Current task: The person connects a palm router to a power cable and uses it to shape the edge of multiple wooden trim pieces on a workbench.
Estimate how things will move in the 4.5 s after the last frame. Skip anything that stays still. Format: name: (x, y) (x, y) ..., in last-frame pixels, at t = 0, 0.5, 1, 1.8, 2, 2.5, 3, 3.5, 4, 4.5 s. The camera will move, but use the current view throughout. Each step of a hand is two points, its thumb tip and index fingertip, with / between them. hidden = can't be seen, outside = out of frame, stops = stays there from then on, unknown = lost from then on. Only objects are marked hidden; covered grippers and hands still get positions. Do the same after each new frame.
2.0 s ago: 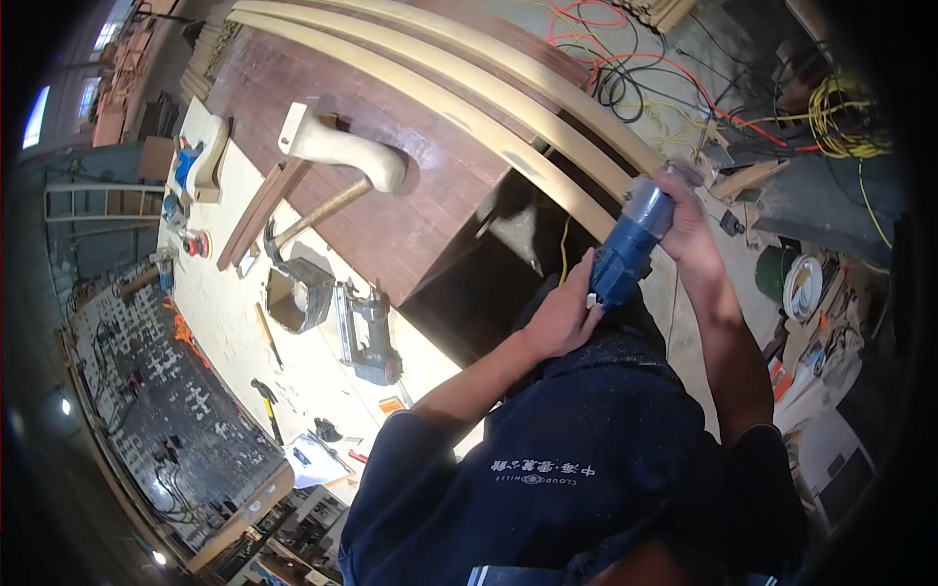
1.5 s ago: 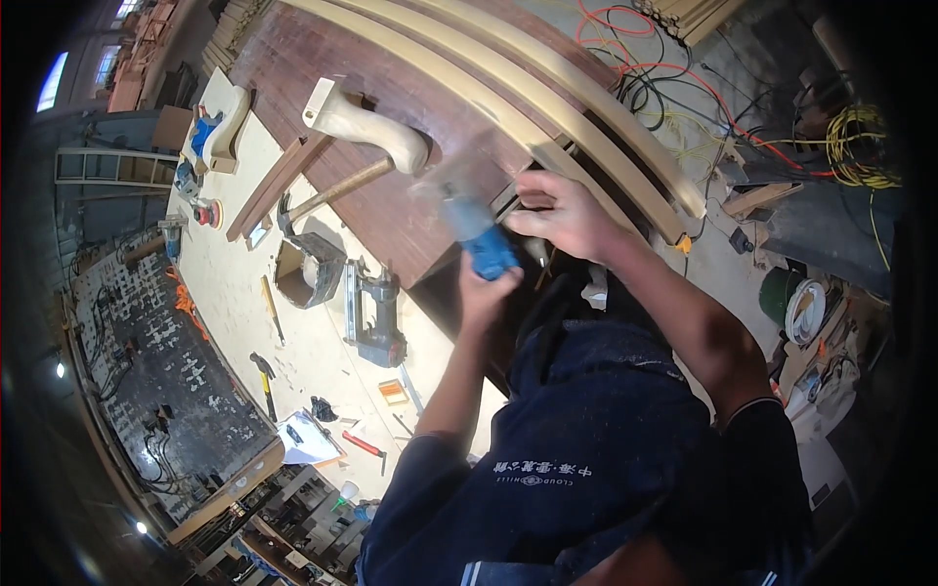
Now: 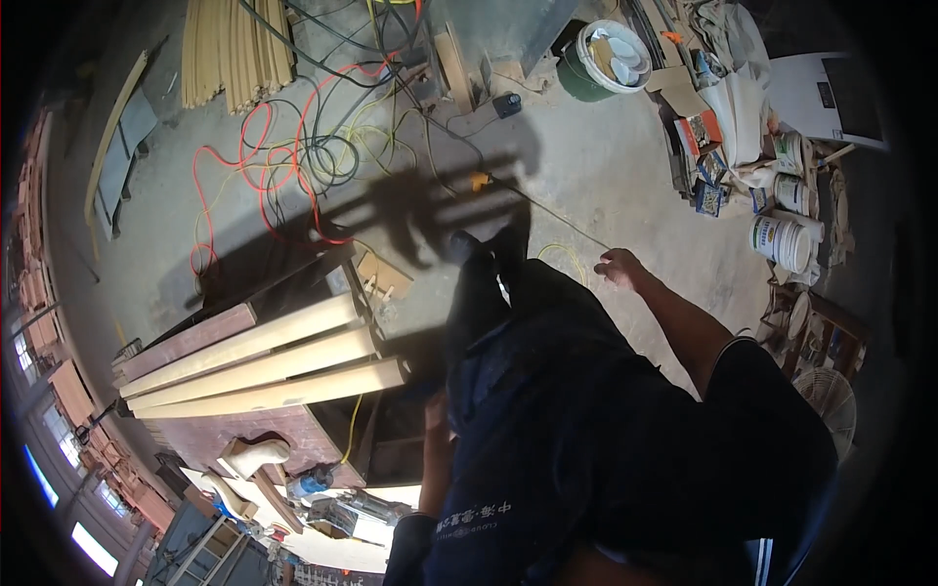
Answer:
yellow extension socket: (479, 182) (479, 182) (476, 178) (482, 170) (482, 170) (480, 166) (478, 162) (481, 145) (482, 144) (476, 150)
black power plug with cord: hidden hidden hidden (494, 136) (488, 133) (522, 122) (496, 138) (479, 131) (476, 131) (490, 131)
left hand: (447, 390)/(450, 389) (476, 329)/(480, 331) (474, 181)/(466, 182) (491, 115)/(494, 118) (484, 133)/(486, 131) (492, 174)/(463, 170) (490, 168)/(470, 162) (485, 151)/(469, 143) (488, 149)/(473, 142) (477, 150)/(468, 144)
right hand: (596, 270)/(602, 260) (563, 196)/(564, 187) (517, 110)/(516, 108) (502, 151)/(501, 150) (499, 142)/(491, 143) (522, 127)/(522, 117) (492, 132)/(494, 135) (474, 129)/(474, 128) (472, 131)/(472, 129) (482, 126)/(482, 126)

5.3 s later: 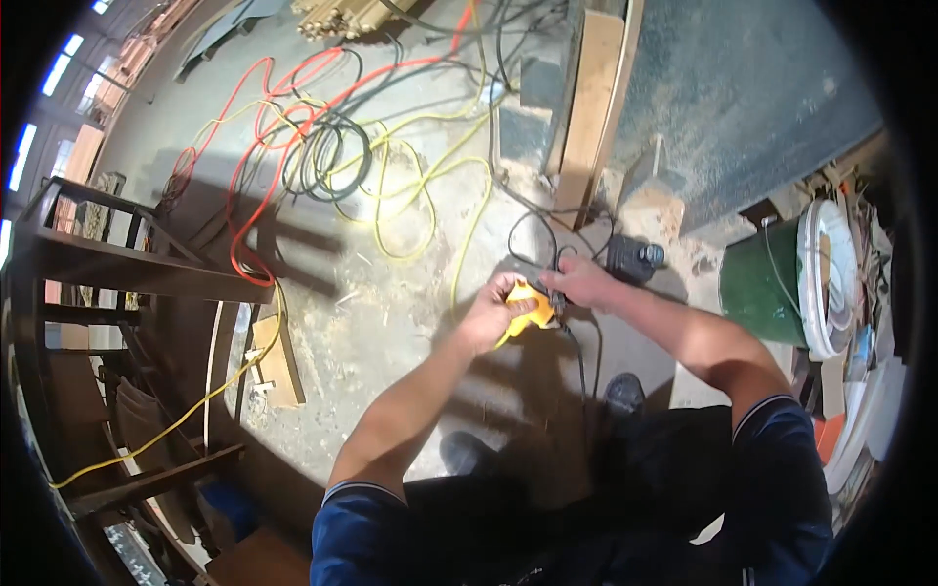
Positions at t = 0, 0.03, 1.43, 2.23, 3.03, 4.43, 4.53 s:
yellow extension socket: (529, 306) (534, 303) (556, 315) (558, 329) (539, 332) (577, 335) (577, 336)
black battery charger: (633, 259) (633, 259) (633, 259) (633, 259) (639, 250) (667, 210) (660, 213)
black power plug with cord: (557, 297) (560, 296) (572, 291) (569, 311) (550, 315) (586, 321) (587, 323)
left hand: (538, 302)/(533, 283) (537, 300)/(533, 281) (550, 309)/(551, 286) (556, 326)/(553, 309) (542, 330)/(531, 317) (575, 332)/(571, 317) (577, 335)/(572, 323)
right hand: (545, 274)/(555, 285) (543, 272)/(555, 283) (573, 286)/(573, 283) (599, 327)/(617, 332) (641, 252)/(641, 253) (667, 216)/(666, 217) (662, 219)/(660, 219)

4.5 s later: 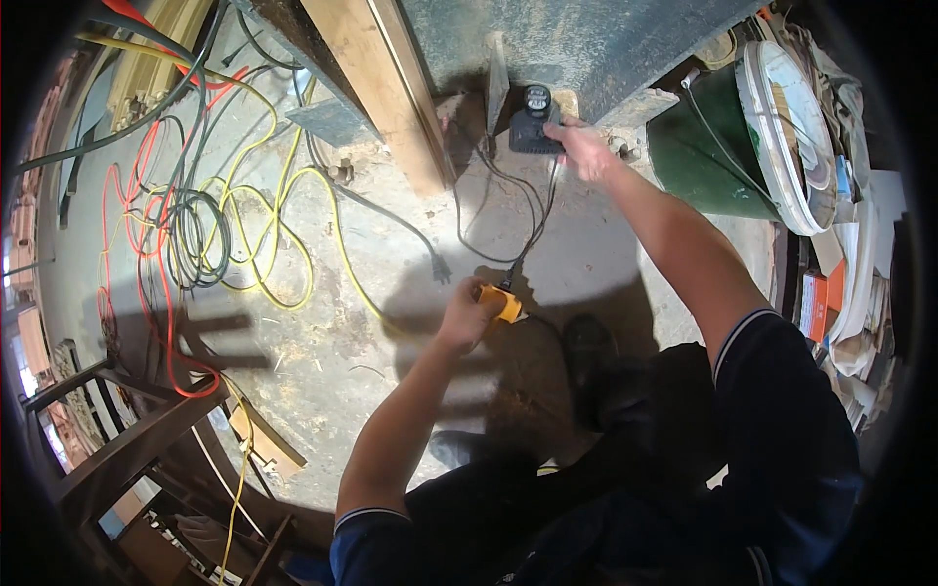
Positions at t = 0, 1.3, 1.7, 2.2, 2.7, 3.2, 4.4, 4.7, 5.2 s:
yellow extension socket: (500, 303) (483, 326) (483, 326) (484, 325) (488, 315) (428, 344) hidden hidden hidden
black battery charger: (536, 125) (476, 137) (466, 122) (465, 127) (472, 112) hidden hidden hidden hidden
black power plug with cord: (507, 280) (492, 300) (489, 301) (489, 301) (501, 290) (536, 259) hidden hidden hidden
left hand: (500, 300)/(493, 285) (487, 321)/(476, 306) (485, 321)/(475, 306) (482, 320)/(471, 307) (491, 311)/(477, 295) (507, 290)/(504, 268) unknown
right hand: (545, 126)/(543, 126) (495, 138)/(495, 138) (485, 113)/(488, 123) (477, 127)/(484, 143) (486, 133)/(484, 147) (580, 198)/(584, 204) unknown

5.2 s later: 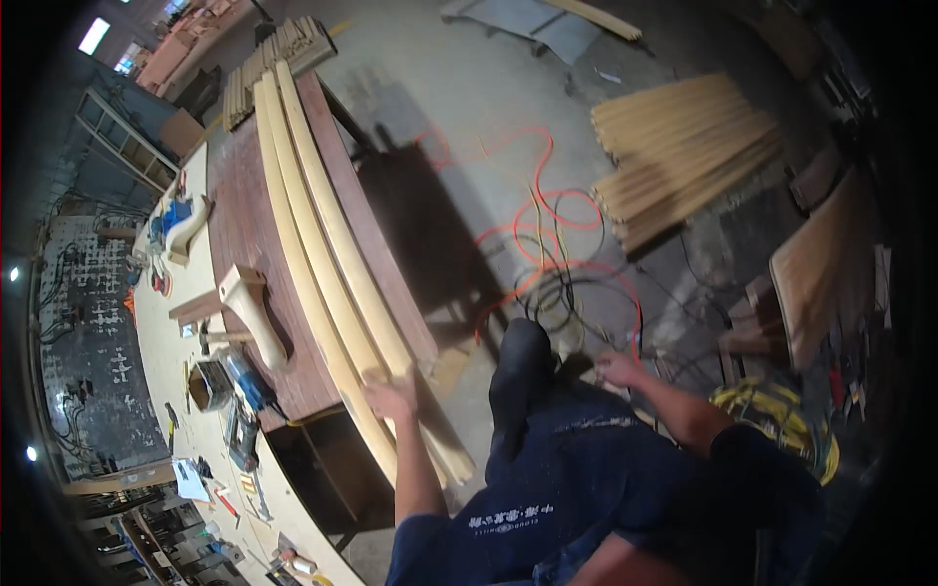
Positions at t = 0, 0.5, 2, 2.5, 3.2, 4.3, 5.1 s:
pair of curved wooden trim pieces: (333, 242) (333, 242) (333, 242) (364, 210) (361, 174) (357, 102) (522, 65)
left hand: (412, 370)/(362, 375) (438, 209)/(422, 201) (308, 67)/(291, 76) (304, 89)/(274, 107) (307, 66)/(283, 86) (343, 34)/(324, 53) (516, 24)/(510, 46)
right hand: (597, 371)/(599, 369) (523, 218)/(500, 230) outside (294, 56)/(295, 59) (291, 65)/(296, 69) (254, 19)/(262, 28) (306, 55)/(318, 64)

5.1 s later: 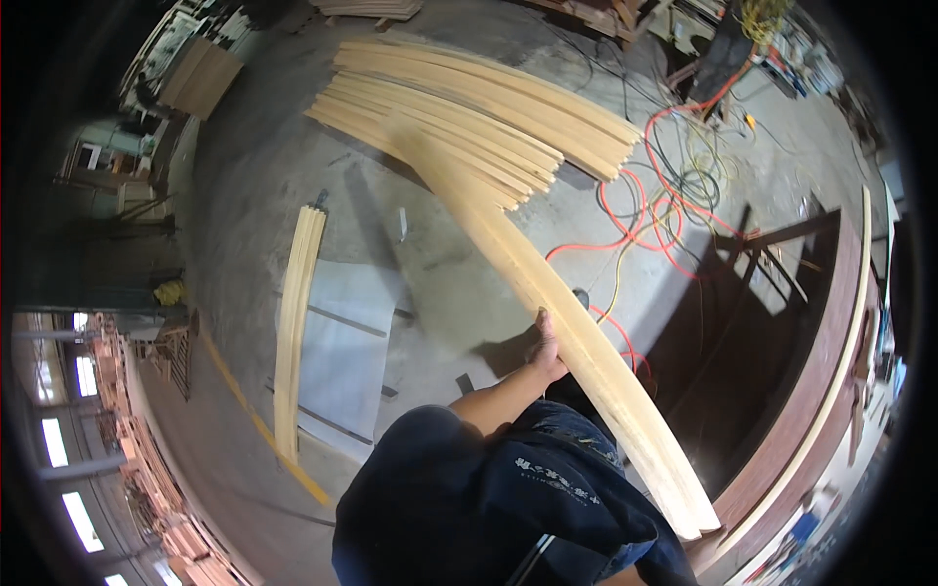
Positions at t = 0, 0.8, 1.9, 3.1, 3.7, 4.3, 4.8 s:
pair of curved wooden trim pieces: (545, 300) (475, 176) (437, 162) stops
curved wooden trim piece: (838, 381) (838, 381) (838, 381) (838, 381) (838, 381) (838, 381) (797, 404)
left hand: (539, 313)/(573, 309) (468, 198)/(491, 196) (424, 161)/(433, 169) (467, 192)/(467, 203) (519, 282)/(518, 278) (473, 267)/(469, 274) (678, 415)/(671, 399)
right hand: (724, 526)/(710, 513) (716, 326)/(704, 331) (585, 249)/(575, 253) (545, 228)/(541, 239) (650, 395)/(643, 402) (707, 511)/(721, 516) (672, 555)/(680, 555)

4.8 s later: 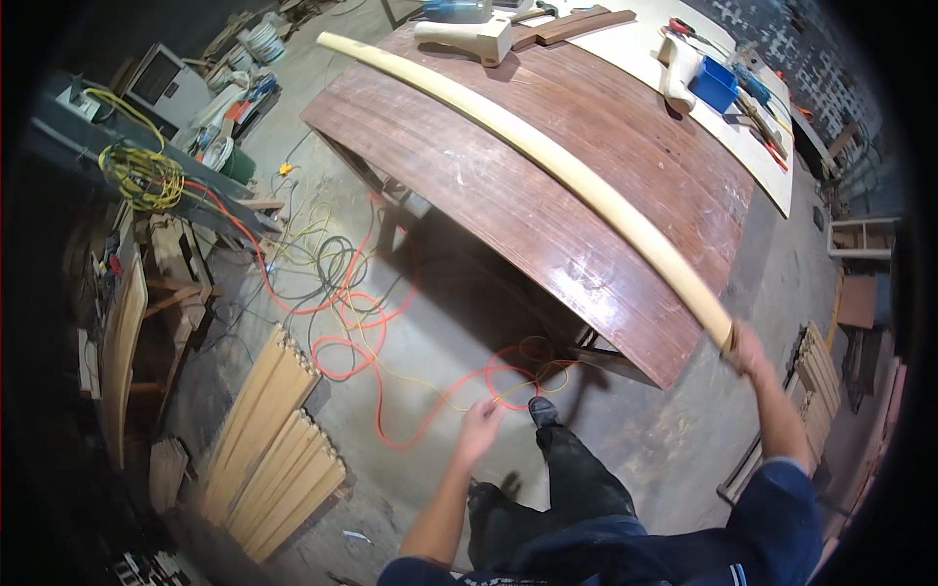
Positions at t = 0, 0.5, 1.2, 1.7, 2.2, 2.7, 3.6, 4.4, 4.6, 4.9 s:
curved wooden trim piece: (545, 151) (552, 238) (334, 443) (290, 510) (296, 512) (287, 483) (292, 478) hidden hidden hidden
left hand: (505, 408)/(494, 401) (658, 368)/(666, 373) (516, 507)/(525, 494) (384, 515)/(391, 508) (321, 491)/(327, 487) (309, 497)/(318, 498) (422, 571)/(428, 573) (408, 582)/(422, 577) (396, 577)/(410, 574) (394, 573)/(404, 571)
right hand: (724, 349)/(729, 333) (701, 518)/(708, 505) (640, 541)/(650, 526) (557, 519)/(556, 500) (424, 476)/(419, 461) (328, 431)/(329, 426) (381, 465)/(377, 451) outside/(346, 579) stops

